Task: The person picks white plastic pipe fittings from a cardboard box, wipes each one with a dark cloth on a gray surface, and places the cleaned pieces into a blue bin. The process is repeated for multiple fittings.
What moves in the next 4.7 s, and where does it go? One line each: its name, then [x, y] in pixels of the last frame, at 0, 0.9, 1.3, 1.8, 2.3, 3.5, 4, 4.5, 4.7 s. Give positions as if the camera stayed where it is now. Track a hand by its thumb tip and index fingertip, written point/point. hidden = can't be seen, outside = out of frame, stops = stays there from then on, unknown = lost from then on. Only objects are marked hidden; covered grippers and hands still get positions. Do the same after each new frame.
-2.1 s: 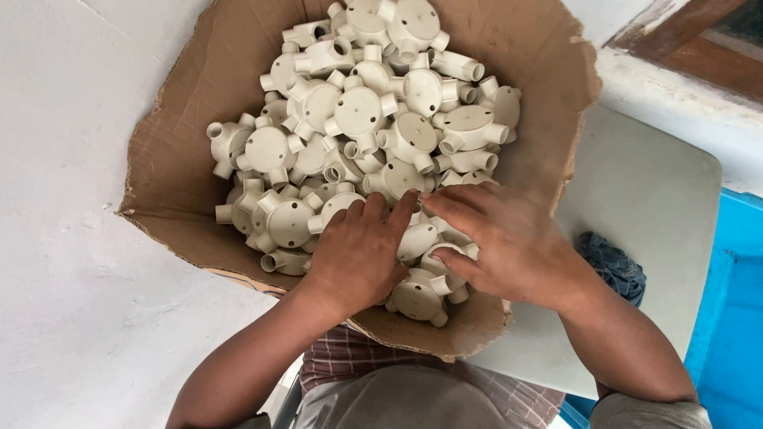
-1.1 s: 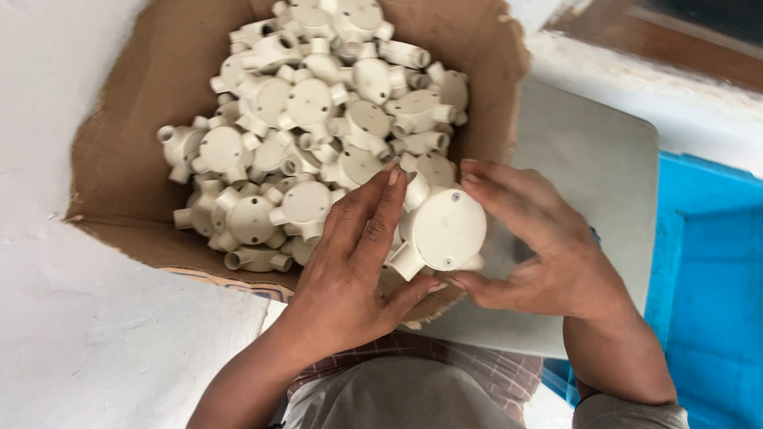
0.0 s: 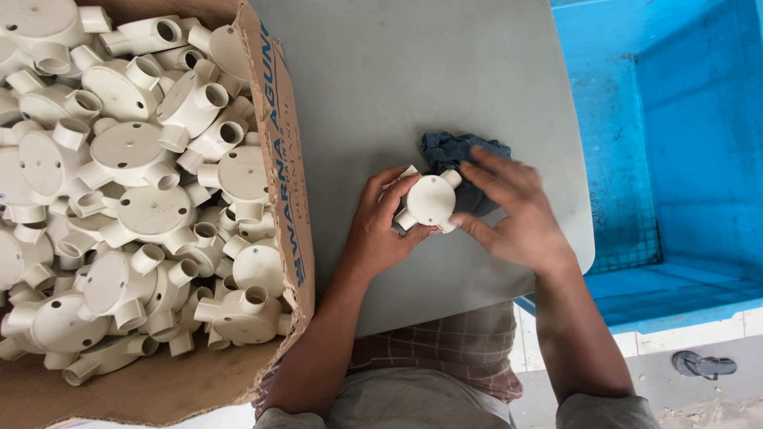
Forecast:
white four-way pipe fitting: [429, 200] [417, 181] [410, 139] [422, 143] [417, 142] [420, 153] [424, 159] [419, 149] [419, 150]
dark blue cloth: [463, 164] [418, 195] [433, 169] [438, 171] [435, 175] [456, 172] [453, 174] [450, 166] [452, 164]
left hand: [437, 229]/[418, 175] [418, 211]/[403, 161] [426, 165]/[403, 114] [439, 170]/[415, 122] [437, 181]/[415, 114] [452, 187]/[423, 123] [432, 193]/[424, 119] [451, 183]/[410, 111] [442, 185]/[411, 113]
right hand: [452, 218]/[463, 165] [422, 209]/[426, 197] [414, 156]/[416, 127] [424, 166]/[424, 136] [427, 172]/[422, 152] [421, 151]/[428, 135] [423, 160]/[430, 139] [426, 157]/[428, 130] [423, 147]/[427, 127]

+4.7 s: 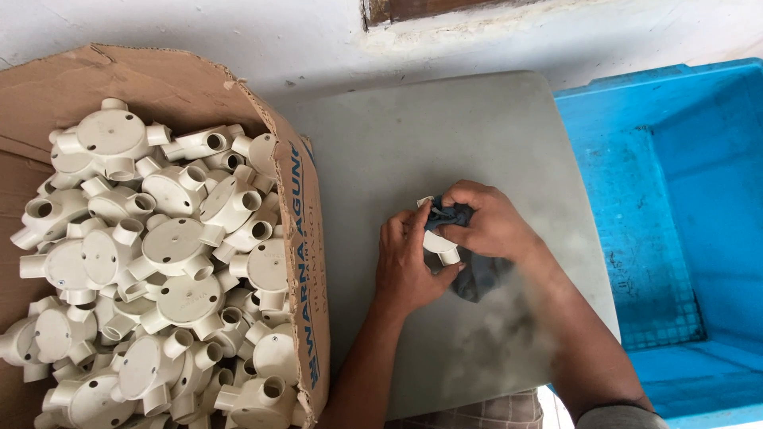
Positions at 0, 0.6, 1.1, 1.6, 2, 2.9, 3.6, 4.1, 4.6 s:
white four-way pipe fitting: [438, 235] [437, 225] [435, 223] [432, 217] [432, 217] [416, 215] [432, 216] stops
dark blue cloth: [470, 248] [469, 238] [471, 239] [469, 227] [468, 228] [454, 240] [466, 239] [469, 242] [463, 250]
left hand: [461, 267]/[429, 202] [459, 259]/[420, 195] [458, 253]/[416, 192] [456, 248]/[409, 190] [457, 247]/[413, 189] [449, 245]/[410, 196] [450, 252]/[422, 200] stops
right hand: [442, 230]/[445, 212] [449, 218]/[446, 199] [450, 218]/[446, 196] [448, 202]/[453, 183] [455, 208]/[452, 186] [436, 229]/[428, 206] [453, 210]/[450, 195] [453, 216]/[452, 207] [450, 241]/[446, 230]

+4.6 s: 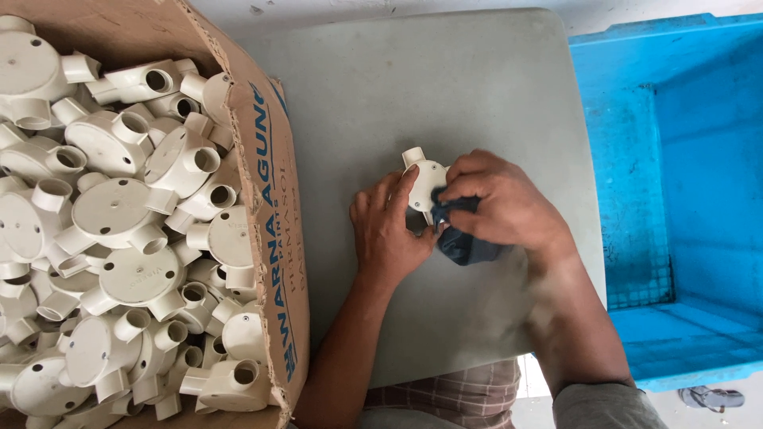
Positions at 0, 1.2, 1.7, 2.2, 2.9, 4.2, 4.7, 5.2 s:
white four-way pipe fitting: [426, 186] [409, 175] [415, 190] [417, 195] [430, 188] [425, 192] [418, 198] [425, 197]
dark blue cloth: [460, 226] [464, 209] [461, 210] [458, 213] [457, 209] [470, 217] [459, 210] [467, 227]
left hand: [438, 226]/[415, 165] [445, 209]/[393, 164] [428, 208]/[406, 175] [436, 213]/[386, 154] [437, 239]/[412, 178] [427, 222]/[405, 190] [431, 223]/[407, 168] [436, 240]/[417, 167]
right hand: [446, 215]/[442, 203] [455, 186]/[456, 167] [445, 179]/[449, 162] [443, 184]/[435, 170] [442, 183]/[433, 171] [450, 202]/[438, 196] [436, 202]/[425, 177] [452, 205]/[435, 187]

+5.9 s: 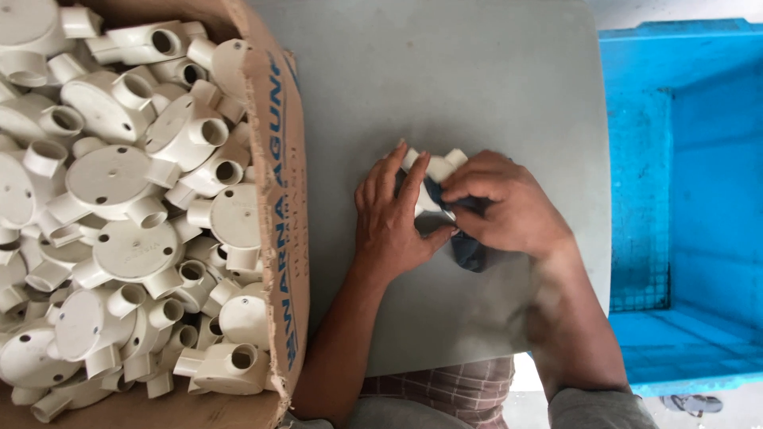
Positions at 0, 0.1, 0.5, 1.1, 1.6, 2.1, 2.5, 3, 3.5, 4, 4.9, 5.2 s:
white four-way pipe fitting: [430, 182] [435, 181] [427, 178] [422, 175] [414, 171] [416, 169] [420, 159] [412, 158] [419, 158] [419, 169] stops
dark blue cloth: [461, 220] [471, 214] [482, 219] [486, 214] [476, 205] [476, 200] [482, 188] [481, 216] [486, 212] [483, 201] [476, 193] [487, 186]
left hand: [454, 231]/[427, 156] [448, 212]/[425, 161] [442, 200]/[412, 166] [437, 197]/[407, 156] [430, 192]/[397, 153] [433, 191]/[398, 152] [437, 200]/[404, 144] [439, 202]/[396, 148] [428, 200]/[401, 149] [437, 198]/[427, 180] [431, 210]/[417, 155] [436, 211]/[415, 156]
right hand: [452, 209]/[444, 197] [458, 191]/[451, 173] [467, 202]/[464, 183] [460, 197]/[457, 182] [446, 190]/[447, 169] [453, 185]/[450, 160] [463, 158]/[471, 137] [455, 200]/[448, 191] [458, 213]/[446, 211] [456, 183]/[451, 164] [450, 189]/[444, 152] [474, 156]/[474, 133]

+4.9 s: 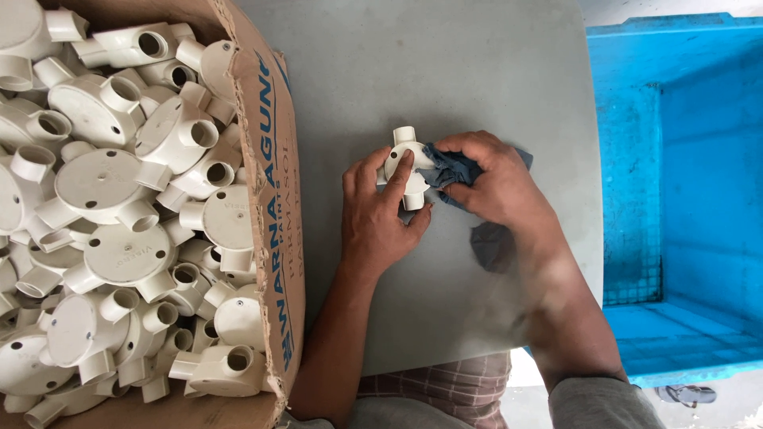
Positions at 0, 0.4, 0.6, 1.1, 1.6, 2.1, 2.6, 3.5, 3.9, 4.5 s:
dark blue cloth: [470, 188] [481, 181] [463, 184] [475, 217] [462, 202] [462, 195] [468, 183] [474, 182] [456, 177] [474, 213]
left hand: [425, 207]/[411, 152] [431, 208]/[409, 153] [428, 202]/[407, 150] [423, 199]/[403, 149] [412, 188]/[396, 154] [411, 196]/[403, 169] [415, 194]/[407, 152] [427, 212]/[411, 148] [431, 196]/[404, 146] [425, 194]/[401, 144]
right hand: [444, 185]/[438, 149] [467, 153]/[467, 130] [431, 182]/[431, 147] [454, 199]/[448, 188] [450, 198]/[437, 191] [437, 194]/[427, 163] [452, 174]/[448, 155] [459, 148]/[448, 131] [444, 174]/[436, 153] [451, 191]/[435, 184]

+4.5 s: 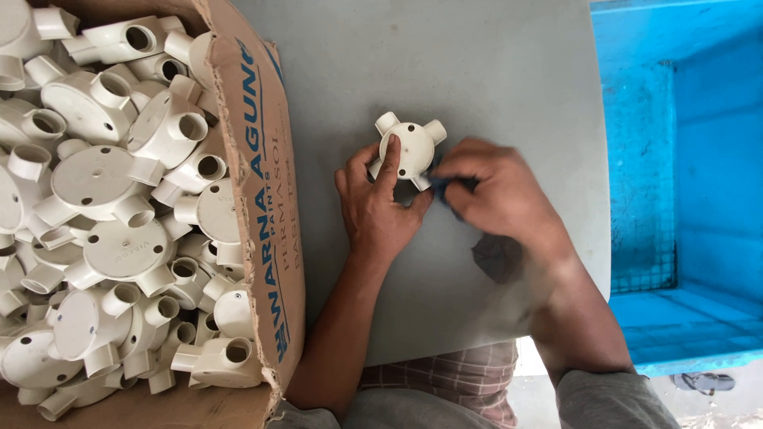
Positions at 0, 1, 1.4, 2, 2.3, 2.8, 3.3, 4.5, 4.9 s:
white four-way pipe fitting: [407, 150] [410, 160] [406, 160] [404, 153] [406, 151] [408, 155] [406, 154] [418, 164] [419, 163]
dark blue cloth: [472, 207] [475, 198] [472, 200] [453, 179] [448, 184] [469, 218] [463, 194] [452, 196] [463, 216]
left hand: [424, 188]/[396, 137] [423, 185]/[402, 144] [424, 185]/[405, 138] [432, 194]/[400, 135] [426, 191]/[396, 136] [408, 191]/[395, 146] [415, 189]/[388, 150] [419, 195]/[398, 168] [413, 195]/[393, 165]
right hand: [449, 185]/[431, 178] [453, 147]/[455, 120] [436, 174]/[436, 150] [420, 169]/[425, 128] [426, 181]/[419, 156] [441, 181]/[431, 168] [450, 151]/[460, 136] [439, 167]/[410, 148] [456, 190]/[421, 192]

